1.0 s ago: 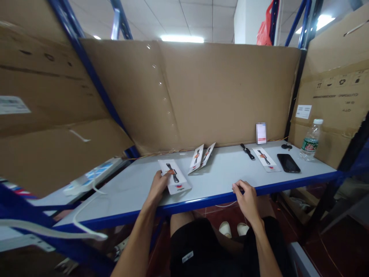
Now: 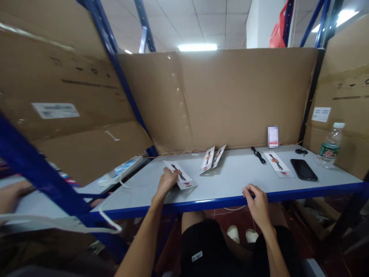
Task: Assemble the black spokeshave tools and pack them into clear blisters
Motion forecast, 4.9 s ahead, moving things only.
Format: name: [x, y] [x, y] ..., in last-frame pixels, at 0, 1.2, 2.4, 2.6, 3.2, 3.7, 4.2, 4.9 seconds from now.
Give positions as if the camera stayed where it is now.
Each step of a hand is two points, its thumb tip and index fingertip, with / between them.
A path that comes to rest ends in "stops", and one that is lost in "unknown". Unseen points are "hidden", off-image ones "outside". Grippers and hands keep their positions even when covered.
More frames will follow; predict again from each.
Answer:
clear plastic blister: hidden hidden [239, 173] [243, 175] [232, 187] [225, 186] stops
right hand: [244, 187]/[245, 197] [244, 188]/[244, 198] [246, 188]/[236, 184] [241, 191]/[241, 189] [242, 189]/[240, 179] [250, 186]/[245, 187] [252, 185]/[247, 186] [238, 175]/[238, 170]

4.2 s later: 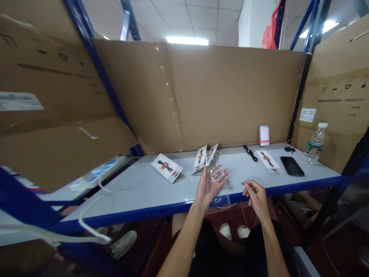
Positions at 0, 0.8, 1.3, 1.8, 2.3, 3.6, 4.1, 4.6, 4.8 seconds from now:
black spokeshave: [251, 153] [251, 153] [251, 153] [251, 153] [248, 151] [215, 170] [214, 178] [214, 175] [214, 178]
left hand: [208, 164]/[220, 166] [214, 163]/[226, 166] [217, 163]/[226, 167] [211, 163]/[222, 165] [208, 164]/[220, 165] unknown
right hand: [245, 182]/[241, 184] [232, 173]/[232, 168] [222, 169]/[224, 173] [234, 161]/[234, 166] [252, 158]/[251, 157] [205, 190]/[211, 176] [175, 223]/[164, 209] [219, 198]/[216, 190] [261, 169]/[262, 163]

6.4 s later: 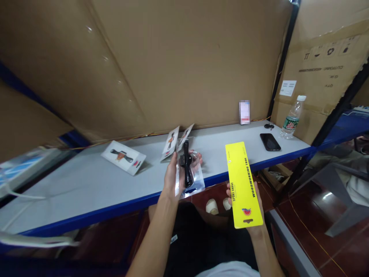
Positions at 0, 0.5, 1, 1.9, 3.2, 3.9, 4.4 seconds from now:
white and yellow backing card: [243, 185] [242, 196] [241, 200] [238, 210] [234, 212] [237, 207] [245, 201]

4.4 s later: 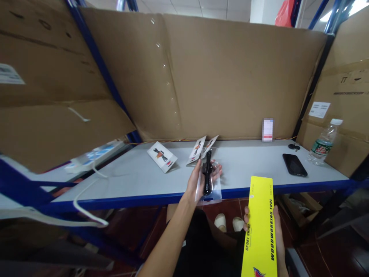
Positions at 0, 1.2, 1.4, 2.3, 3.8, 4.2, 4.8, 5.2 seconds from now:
clear plastic blister: [210, 181] [210, 181] [211, 179] [204, 174] [199, 163] hidden hidden hidden
black spokeshave: [208, 172] [208, 172] [209, 171] [204, 167] [199, 161] [196, 151] hidden hidden
white and yellow backing card: [261, 228] [263, 229] [265, 232] [231, 223] [221, 209] [207, 179] [206, 177] [208, 172]
left hand: [204, 159]/[213, 160] [203, 160]/[213, 160] [203, 159]/[213, 160] [193, 160]/[206, 156] [194, 158]/[205, 159] [195, 159]/[209, 158] stops
right hand: [273, 204]/[249, 207] [273, 204]/[252, 209] [274, 203]/[253, 206] [228, 238]/[237, 211] [231, 243]/[239, 209] [210, 204]/[221, 180] [220, 184]/[219, 177] [221, 174]/[224, 170]

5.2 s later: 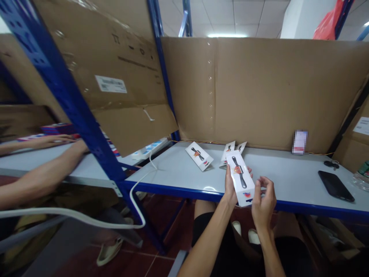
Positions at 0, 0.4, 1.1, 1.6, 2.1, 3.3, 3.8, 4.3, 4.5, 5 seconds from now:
white and yellow backing card: [240, 177] [242, 178] [242, 178] [266, 182] [277, 187] hidden [245, 154] stops
left hand: [229, 163]/[244, 165] [231, 163]/[245, 165] [230, 163]/[244, 164] [251, 165]/[257, 166] [256, 169]/[259, 173] [244, 165]/[247, 171] [251, 165]/[253, 176] unknown
right hand: [259, 182]/[260, 178] [249, 203]/[245, 202] [249, 200]/[247, 202] [271, 199]/[267, 198] [277, 197]/[275, 199] unknown

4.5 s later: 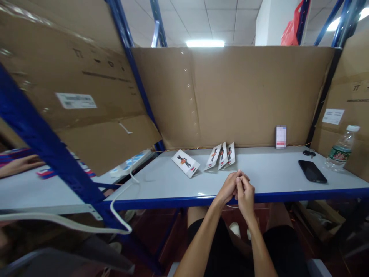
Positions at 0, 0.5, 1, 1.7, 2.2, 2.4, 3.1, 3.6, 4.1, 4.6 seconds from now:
left hand: [243, 168]/[245, 182] [246, 172]/[244, 185] [246, 173]/[244, 185] [227, 165]/[231, 174] [194, 173]/[194, 168] [194, 173]/[195, 170] [197, 172]/[196, 171] [195, 180]/[194, 180] stops
right hand: [237, 177]/[237, 188] [239, 181]/[238, 191] [239, 181]/[238, 191] [237, 184]/[235, 192] stops

